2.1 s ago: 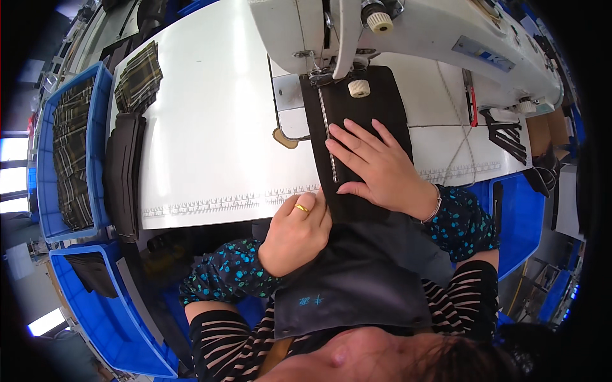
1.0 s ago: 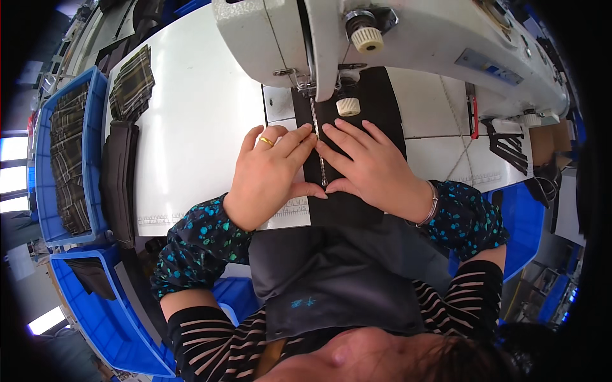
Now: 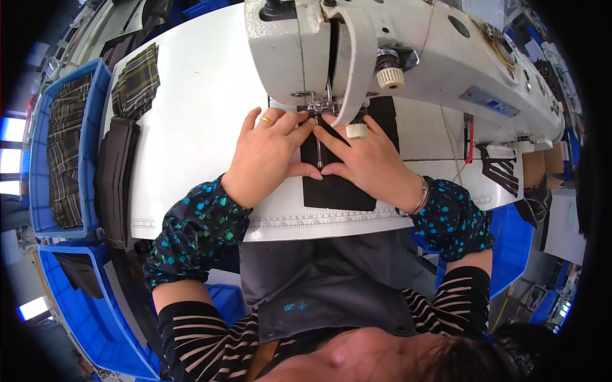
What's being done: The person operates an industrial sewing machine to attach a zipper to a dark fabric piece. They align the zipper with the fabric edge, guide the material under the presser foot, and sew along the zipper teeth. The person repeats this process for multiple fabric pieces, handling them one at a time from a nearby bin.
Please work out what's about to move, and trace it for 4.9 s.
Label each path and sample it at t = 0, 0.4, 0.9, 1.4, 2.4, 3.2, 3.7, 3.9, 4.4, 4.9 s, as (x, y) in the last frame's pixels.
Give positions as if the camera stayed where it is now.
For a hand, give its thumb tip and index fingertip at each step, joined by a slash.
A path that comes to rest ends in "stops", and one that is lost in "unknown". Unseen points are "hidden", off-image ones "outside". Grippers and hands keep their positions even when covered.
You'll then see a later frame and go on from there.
dark fabric panel with zipper: (340, 138) (342, 134) (343, 122) (333, 129) (324, 134) (326, 130) (336, 133) (333, 130) (342, 128) (348, 126)
left hand: (314, 174)/(309, 121) (313, 184)/(312, 148) (315, 171)/(315, 139) (316, 152)/(312, 127) (316, 148)/(311, 124) (316, 145)/(312, 122) (317, 146)/(314, 122) (313, 147)/(310, 123) (316, 147)/(314, 124) (320, 146)/(319, 122)
right hand: (330, 173)/(318, 129) (330, 187)/(323, 150) (330, 174)/(328, 140) (335, 156)/(329, 128) (333, 150)/(328, 123) (335, 143)/(334, 126) (349, 126)/(354, 119) (386, 137)/(390, 121) (555, 124)/(551, 118) (563, 136)/(556, 127)

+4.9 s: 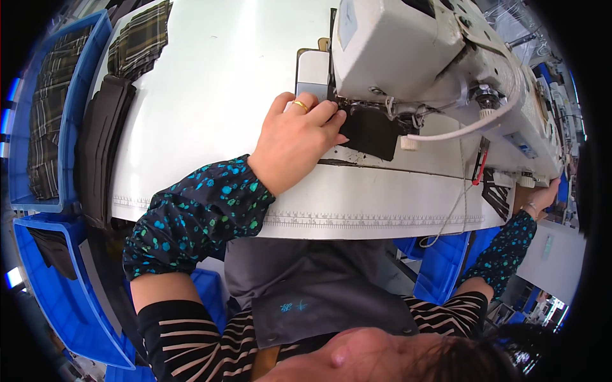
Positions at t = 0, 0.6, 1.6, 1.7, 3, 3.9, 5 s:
dark fabric panel with zipper: (367, 124) (365, 124) (367, 150) (364, 149) (369, 148) stops
left hand: (333, 139)/(337, 114) (336, 138)/(336, 113) (330, 178)/(333, 153) (328, 178)/(333, 151) (328, 159)/(327, 118) (329, 157)/(328, 115) (323, 153)/(322, 113)
right hand: (556, 173)/(550, 163) (545, 174)/(545, 167) (388, 158)/(397, 143) (362, 155)/(370, 136) (344, 155)/(348, 135) (344, 153)/(349, 132) (341, 148)/(346, 123)

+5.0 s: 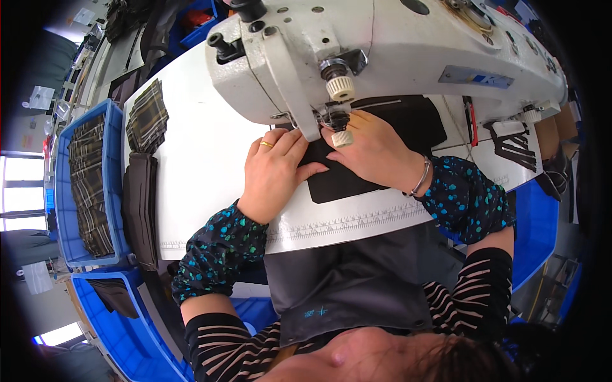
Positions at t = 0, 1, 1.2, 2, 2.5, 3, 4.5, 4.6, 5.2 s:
dark fabric panel with zipper: (360, 147) (368, 150) (366, 150) (364, 138) (356, 221) (357, 222) (362, 226) stops
red-handled thread snips: (471, 121) (471, 121) (471, 121) (471, 121) (471, 121) (471, 121) (393, 140) (384, 148) (461, 111)
left hand: (319, 168)/(305, 134) (317, 169)/(305, 133) (316, 169)/(303, 136) (338, 188)/(334, 148) (340, 270)/(337, 233) (343, 270)/(339, 240) (338, 213)/(308, 208) (338, 214)/(308, 208) (333, 216)/(304, 211)
right hand: (333, 159)/(328, 136) (342, 104)/(349, 87) (347, 107)/(360, 98) (560, 88)/(555, 83) unknown

